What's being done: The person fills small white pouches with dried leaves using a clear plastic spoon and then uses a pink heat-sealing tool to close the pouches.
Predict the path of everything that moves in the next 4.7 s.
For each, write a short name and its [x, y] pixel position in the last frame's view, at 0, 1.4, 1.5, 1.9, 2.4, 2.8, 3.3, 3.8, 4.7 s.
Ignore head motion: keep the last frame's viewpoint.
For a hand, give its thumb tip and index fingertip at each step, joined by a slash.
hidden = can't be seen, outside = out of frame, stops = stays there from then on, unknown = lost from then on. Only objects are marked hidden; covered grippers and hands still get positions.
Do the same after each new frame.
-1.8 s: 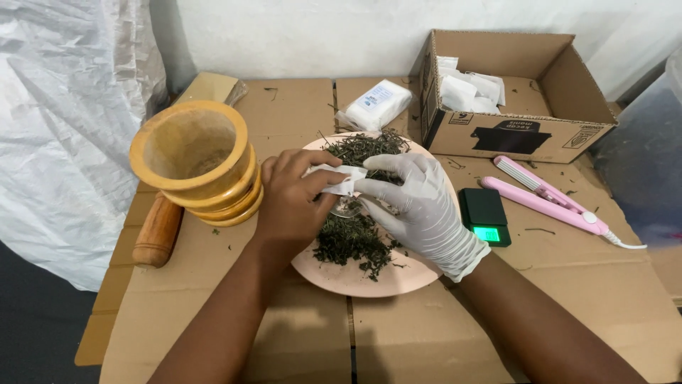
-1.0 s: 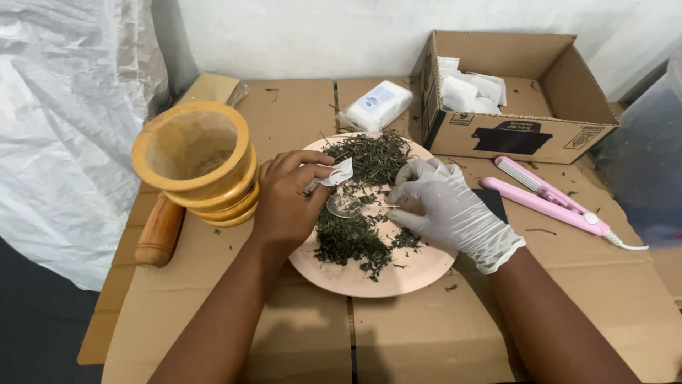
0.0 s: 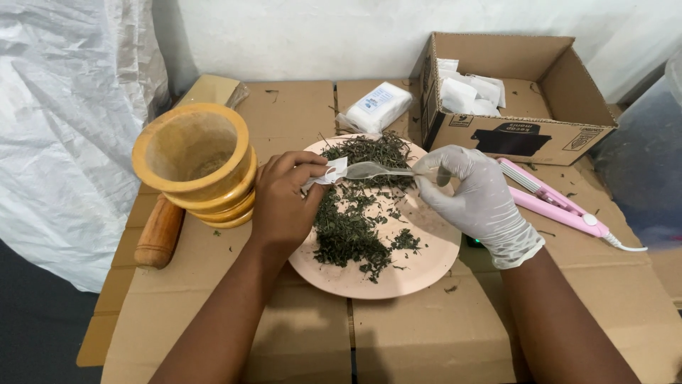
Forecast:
small white pouch: [331, 172] [345, 185] [346, 190] [342, 188] [336, 184] [340, 190] [339, 192] [326, 177] [343, 211]
clear plastic spoon: [391, 172] [383, 180] [383, 186] [382, 182] [393, 178] [382, 183] [392, 181] [393, 220] [409, 198]
left hand: [326, 178]/[327, 176] [354, 216]/[347, 161] [352, 214]/[349, 165] [349, 209]/[346, 160] [340, 201]/[339, 163] [354, 207]/[346, 166] [352, 207]/[345, 175] [343, 195]/[327, 164] [352, 221]/[342, 195]
right hand: [412, 181]/[410, 171] [399, 190]/[394, 182] [400, 189]/[394, 184] [404, 187]/[395, 183] [411, 183]/[405, 180] [402, 187]/[394, 185] [415, 185]/[409, 183] [423, 217]/[409, 210] [433, 179]/[440, 175]

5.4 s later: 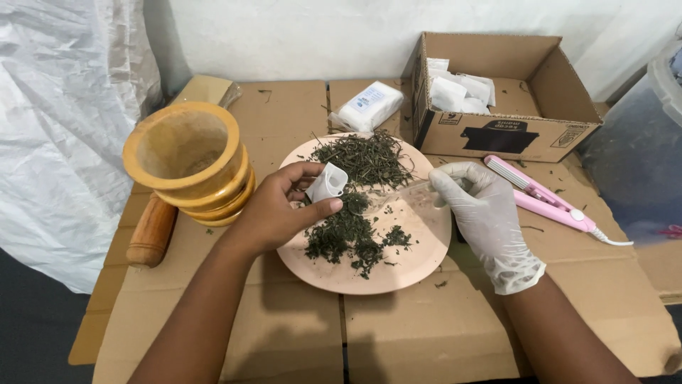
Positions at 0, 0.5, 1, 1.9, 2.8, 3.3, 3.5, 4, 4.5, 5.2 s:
small white pouch: [327, 185] [326, 185] [332, 198] [339, 201] [341, 195] [309, 167] [306, 164] [313, 169] stops
clear plastic spoon: [396, 193] [405, 184] [410, 183] [401, 207] [401, 196] [367, 214] [371, 178] [387, 180] [370, 226] [387, 193]
left hand: [337, 210]/[326, 175] [338, 211]/[327, 172] [350, 217]/[346, 178] [355, 218]/[346, 178] [348, 214]/[343, 175] [323, 181]/[307, 156] [317, 180]/[303, 149] [327, 183]/[312, 158] [326, 183]/[311, 159] [325, 190]/[310, 167]
right hand: [427, 173]/[432, 173] [444, 158]/[446, 160] [447, 163]/[451, 163] [413, 209]/[428, 207] [432, 198]/[435, 200] [389, 203]/[389, 195] [397, 177]/[396, 168] [426, 151]/[416, 147] [397, 202]/[392, 195] [415, 164]/[412, 157]

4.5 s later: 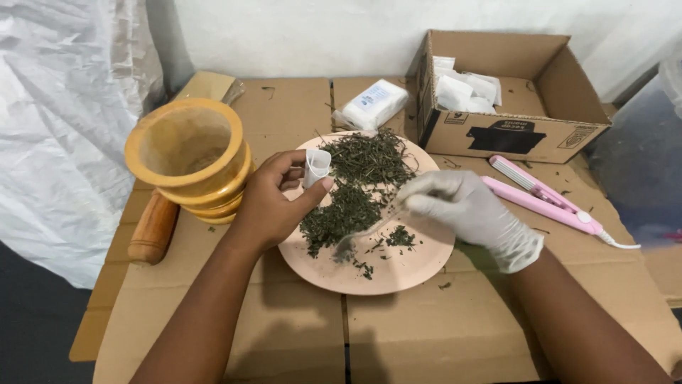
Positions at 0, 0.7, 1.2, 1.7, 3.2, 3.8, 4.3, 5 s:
small white pouch: [317, 169] [317, 173] [325, 193] [332, 191] [330, 186] [328, 188] [333, 197] [341, 202]
clear plastic spoon: [373, 227] [391, 194] [396, 195] [397, 214] [393, 196] [411, 180] [407, 183] [395, 204]
left hand: [329, 183]/[314, 158] [328, 190]/[313, 166] [326, 204]/[321, 186] [333, 197]/[329, 179] [342, 209]/[334, 169] [343, 210]/[336, 166] [349, 217]/[345, 170] [352, 216]/[347, 173]
right hand: [400, 203]/[396, 196] [419, 165]/[416, 157] [415, 169]/[417, 166] [404, 188]/[411, 191] [420, 168]/[423, 168] [444, 152]/[446, 158] [446, 155]/[446, 160] [406, 213]/[416, 202]

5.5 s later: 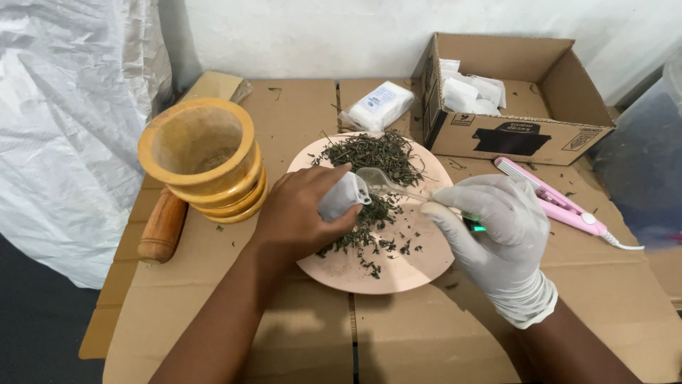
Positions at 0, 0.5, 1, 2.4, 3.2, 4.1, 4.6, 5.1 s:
small white pouch: [343, 196] [329, 174] [324, 169] [341, 188] [348, 205] [356, 199] [336, 178] [362, 191]
clear plastic spoon: [406, 192] [410, 180] [388, 207] [411, 189] [425, 182] [411, 187] [405, 177] [393, 208]
left hand: [355, 210]/[349, 166] [335, 182]/[323, 151] [329, 176]/[320, 151] [340, 195]/[337, 161] [361, 221]/[366, 176] [342, 190]/[344, 150] [315, 169]/[312, 147] [342, 180]/[344, 160]
right hand: [424, 204]/[436, 196] [443, 185]/[454, 183] [409, 200]/[412, 191] [435, 167]/[442, 167] [472, 159]/[473, 161] [433, 196]/[448, 185] [432, 174]/[431, 167] [393, 212]/[396, 180]

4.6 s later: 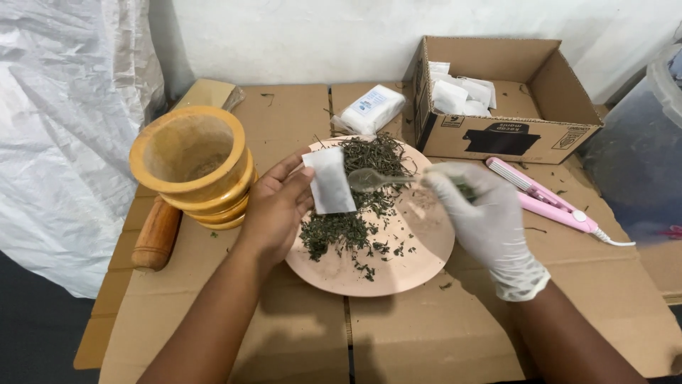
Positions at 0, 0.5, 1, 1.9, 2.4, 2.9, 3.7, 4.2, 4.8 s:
small white pouch: [329, 181] [355, 194] [342, 190] [331, 180] [337, 185] [341, 191] [342, 195] [336, 192] [311, 165]
clear plastic spoon: [396, 179] [385, 210] [384, 205] [406, 165] [399, 177] [391, 188] [397, 193] [402, 190] [399, 178]
left hand: [308, 173]/[305, 152] [335, 184]/[337, 163] [339, 192]/[332, 160] [326, 186]/[298, 135] [329, 182]/[324, 141] [326, 212]/[312, 138] [319, 202]/[315, 138] [314, 197]/[312, 137] [293, 176]/[298, 148]
right hand: [423, 175]/[422, 169] [386, 214]/[388, 182] [399, 219]/[406, 212] [444, 170]/[441, 157] [429, 183]/[425, 171] [419, 191]/[411, 179] [423, 193]/[412, 185] [426, 188]/[415, 180] [435, 177]/[429, 163]

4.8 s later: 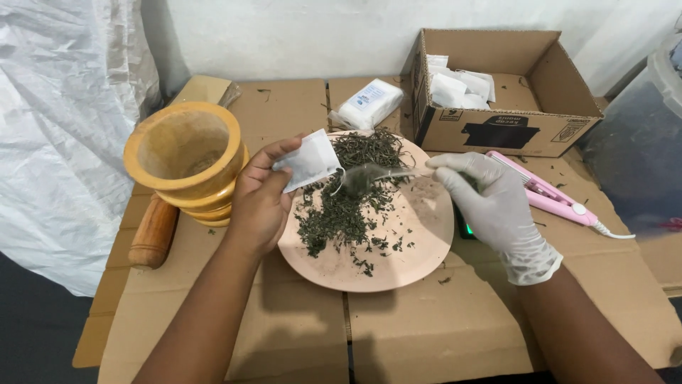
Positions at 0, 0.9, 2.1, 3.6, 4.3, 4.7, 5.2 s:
small white pouch: [308, 161] [334, 156] [382, 160] [479, 191] stops
clear plastic spoon: [396, 173] [378, 207] stops
left hand: [291, 173]/[295, 144] [328, 173]/[309, 142] [368, 186]/[373, 155] [461, 197]/[462, 188] [457, 199]/[467, 184] stops
right hand: [433, 172]/[427, 157] [392, 211]/[378, 180] [396, 197]/[391, 166] [488, 184]/[486, 172] [490, 180]/[487, 170] [491, 183]/[486, 173] [488, 184]/[485, 175]

